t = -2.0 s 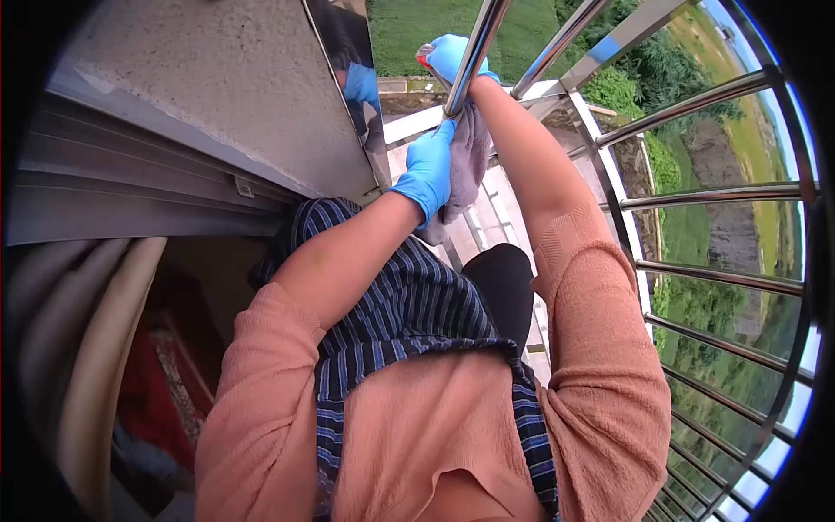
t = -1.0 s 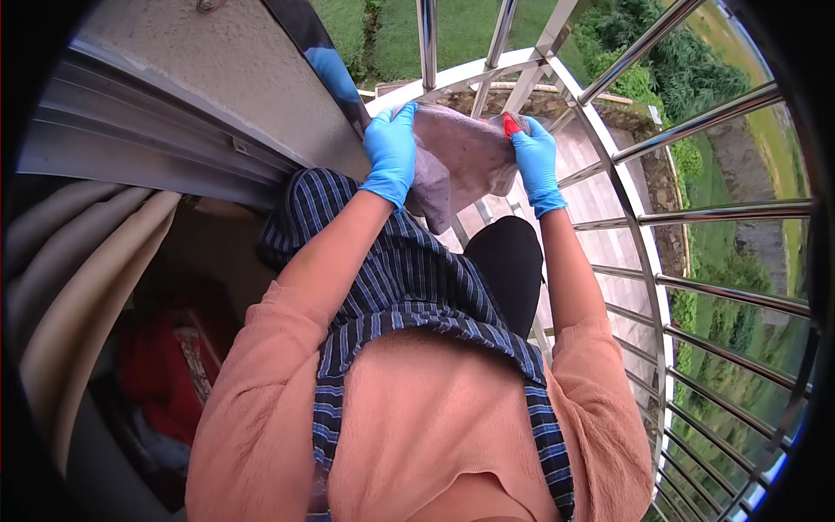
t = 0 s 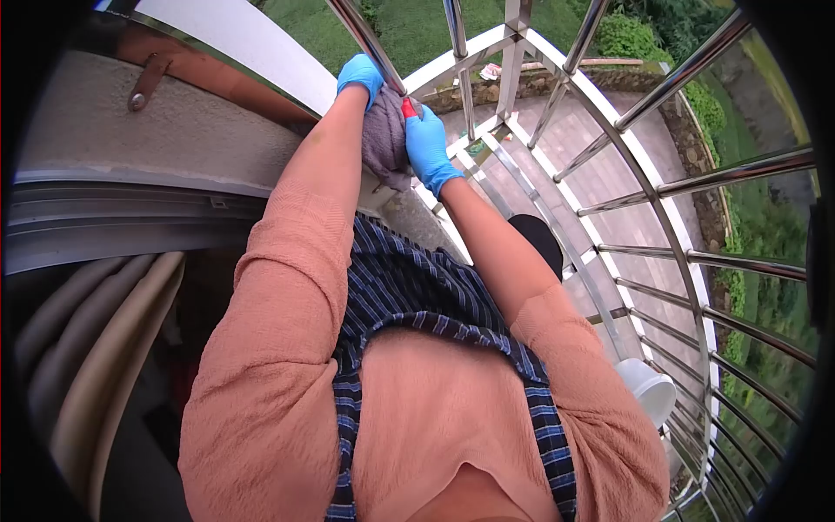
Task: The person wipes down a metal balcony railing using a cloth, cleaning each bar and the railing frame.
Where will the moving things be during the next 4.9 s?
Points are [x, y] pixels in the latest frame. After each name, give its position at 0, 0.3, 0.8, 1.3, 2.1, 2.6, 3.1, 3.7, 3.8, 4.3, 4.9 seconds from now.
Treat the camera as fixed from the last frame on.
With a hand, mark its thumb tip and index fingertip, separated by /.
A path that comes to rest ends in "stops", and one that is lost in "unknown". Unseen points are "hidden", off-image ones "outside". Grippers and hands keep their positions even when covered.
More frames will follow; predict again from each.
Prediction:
gray-purple cleaning cloth: [385, 134] [384, 161] [392, 135] [402, 137] [400, 133] [427, 150] [417, 115] [419, 119] [453, 137] [432, 92] [469, 106]
left hand: [384, 69]/[379, 69] [386, 89]/[382, 87] [380, 66]/[368, 70] [385, 82]/[376, 87] [373, 60]/[366, 69] [382, 84]/[374, 89] [341, 110]/[354, 102] [400, 129]/[413, 131] [409, 123]/[424, 126] [393, 97]/[408, 96] [421, 110]/[433, 112]
right hand: [408, 105]/[403, 111] [396, 169]/[392, 157] [419, 85]/[421, 88] [460, 123]/[463, 137] [418, 80]/[432, 84] [464, 150]/[469, 165] outside [428, 103]/[424, 83] [484, 108]/[485, 104] [438, 48]/[472, 12] [498, 78]/[499, 68]

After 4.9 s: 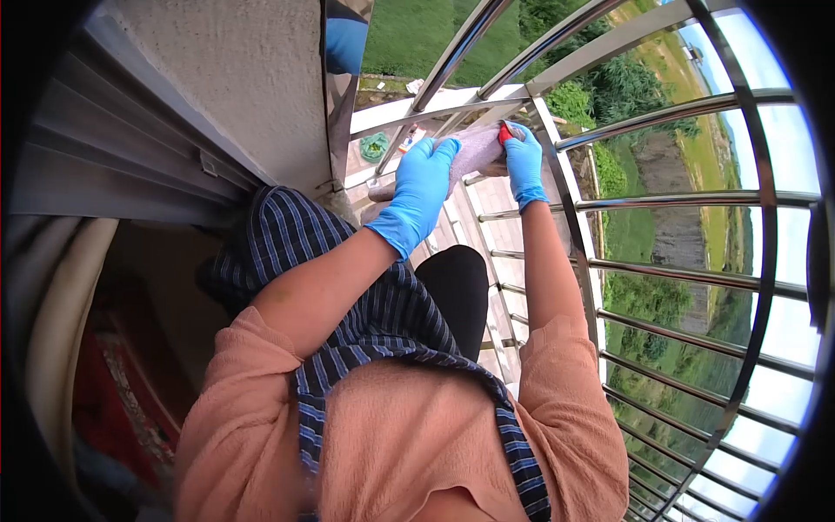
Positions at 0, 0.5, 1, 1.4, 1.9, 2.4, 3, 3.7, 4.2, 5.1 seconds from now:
gray-purple cleaning cloth: [475, 149] [487, 137] [485, 119] [464, 132] [475, 164] [443, 130] [438, 134] [454, 129] [443, 129] [454, 184]
left hand: [450, 141]/[452, 145] [465, 137]/[457, 141] [469, 122]/[456, 130] [439, 154]/[427, 158] [486, 72]/[478, 71] [472, 60]/[457, 50] [451, 78]/[438, 70] [463, 60]/[452, 55] [460, 54]/[444, 51] [458, 134]/[460, 141]
right hand: [501, 131]/[503, 122] [492, 77]/[499, 74] [479, 54]/[484, 54] [498, 83]/[507, 88] [520, 146]/[515, 142] [490, 115]/[475, 118] [472, 164]/[453, 172] [514, 121]/[501, 123] [473, 145]/[456, 152] [504, 102]/[507, 103]

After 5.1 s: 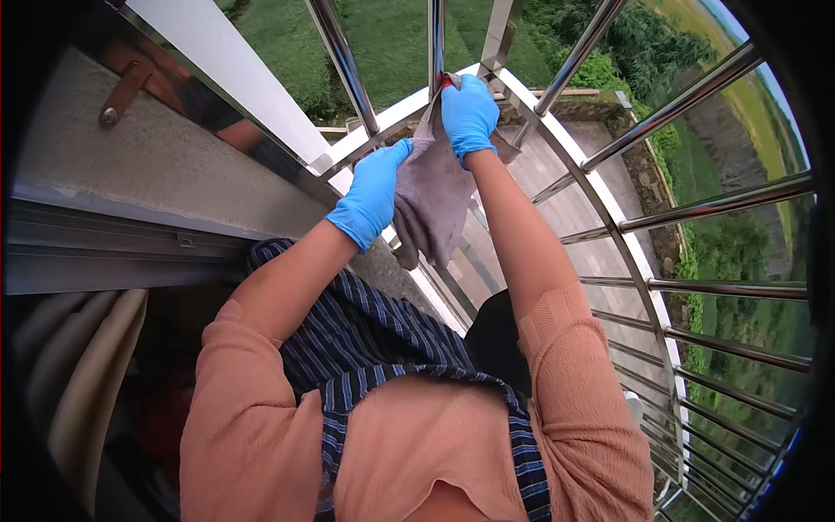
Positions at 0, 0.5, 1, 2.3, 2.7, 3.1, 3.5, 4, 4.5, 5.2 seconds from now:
gray-purple cleaning cloth: [432, 189] [442, 120] [435, 123] [432, 124] [476, 130] [490, 111] [510, 110] [505, 117] [483, 149] [475, 151]
left hand: [404, 141]/[416, 146] [420, 116]/[428, 131] [436, 159]/[433, 160] [423, 142]/[427, 156] [440, 139]/[443, 141] [450, 122]/[454, 130] [471, 105]/[472, 120] [475, 135]/[468, 144] [460, 180]/[448, 188] [480, 165]/[476, 144]
right hand: [453, 88]/[461, 88] [443, 47]/[449, 49] [441, 55]/[449, 56] [456, 99]/[448, 87] [531, 62]/[518, 64] [515, 48]/[519, 55] [507, 47]/[516, 50] [521, 52]/[528, 57] [506, 73]/[510, 67] [460, 148]/[450, 136]

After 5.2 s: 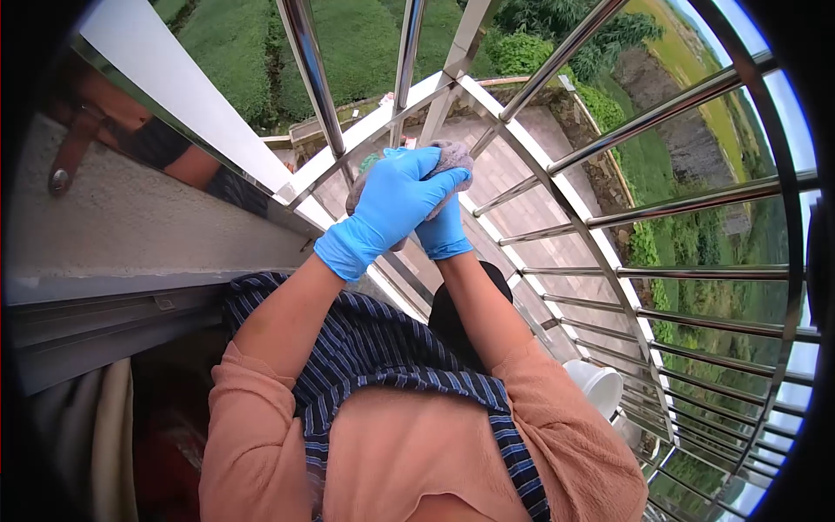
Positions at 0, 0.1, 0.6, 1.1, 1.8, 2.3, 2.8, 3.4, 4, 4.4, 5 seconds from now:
gray-purple cleaning cloth: [446, 163] [457, 146] [406, 96] [376, 146] [439, 119] [419, 102] [412, 101] [414, 129] [436, 133] [435, 142] [427, 138]
left hand: [459, 181]/[451, 158] [425, 146]/[410, 122] [367, 133]/[328, 125] [361, 128]/[342, 122] [362, 128]/[344, 132] [362, 129]/[338, 135] [363, 130]/[341, 140] [361, 129]/[343, 138] [362, 130]/[344, 140] [367, 134]/[349, 145] [364, 131]/[343, 140]
right hand: [428, 158]/[416, 146] [464, 117]/[448, 101] [448, 76]/[446, 74] [384, 148]/[387, 139] [422, 124]/[424, 116] [412, 91]/[409, 91] [423, 85]/[411, 92] [414, 110]/[409, 113] [458, 99]/[454, 95] [455, 88]/[446, 88] [454, 101]/[449, 93]

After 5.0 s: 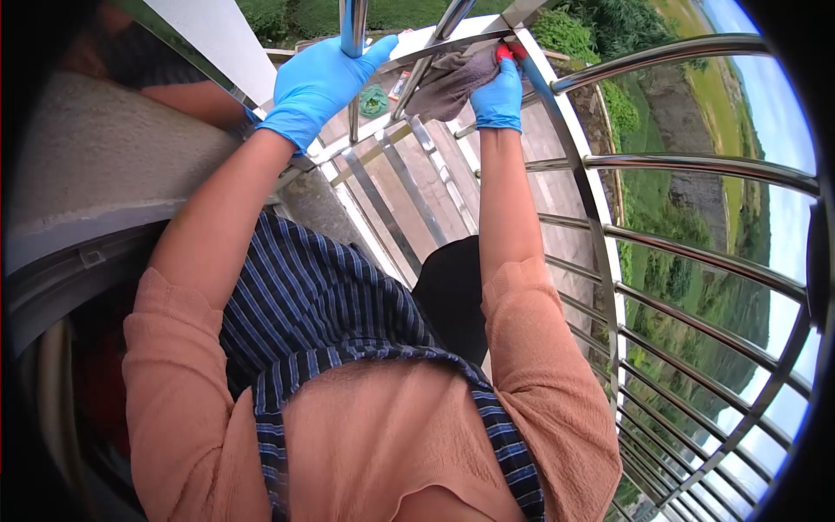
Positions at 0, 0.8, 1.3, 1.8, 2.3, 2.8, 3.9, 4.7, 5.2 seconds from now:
gray-purple cleaning cloth: [457, 81] [467, 81] [463, 75] [443, 80] [435, 79] [426, 77] [393, 96] [354, 130] [342, 109]
left hand: [395, 50]/[362, 57] [396, 52]/[360, 54] [395, 47]/[361, 55] [394, 49]/[363, 59] [397, 50]/[367, 67] [396, 48]/[361, 58] [387, 37]/[367, 30] [410, 15]/[389, 3] [438, 15]/[428, 12]
right hand: [501, 51]/[496, 41] [513, 69]/[504, 53] [507, 62]/[497, 50] [448, 63]/[449, 50] [449, 45]/[436, 42] [436, 46]/[432, 39] [369, 89]/[373, 83] [335, 128]/[332, 124] [305, 118]/[309, 119]

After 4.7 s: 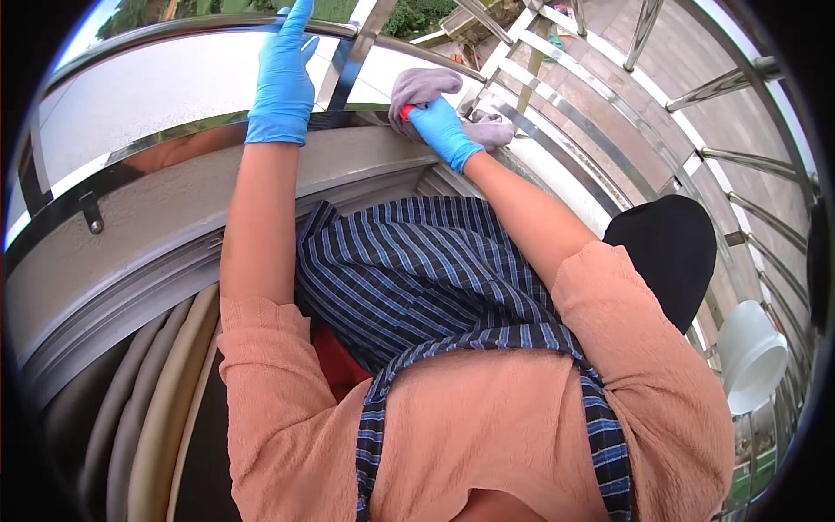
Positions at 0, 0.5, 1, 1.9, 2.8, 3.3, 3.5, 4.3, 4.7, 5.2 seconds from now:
gray-purple cleaning cloth: [428, 97] [414, 82] [405, 77] [423, 35] [379, 4] outside outside outside [464, 63] outside
left hand: [306, 3]/outside outside outside [345, 2]/[293, 21] [339, 19]/[285, 32] [343, 18]/[347, 30] [331, 24]/[336, 45] [327, 37]/[328, 56] stops
right hand: [403, 107]/[406, 102] [379, 111]/[388, 108] [364, 99]/[367, 89] [382, 17]/[368, 15] outside outside outside outside outside outside

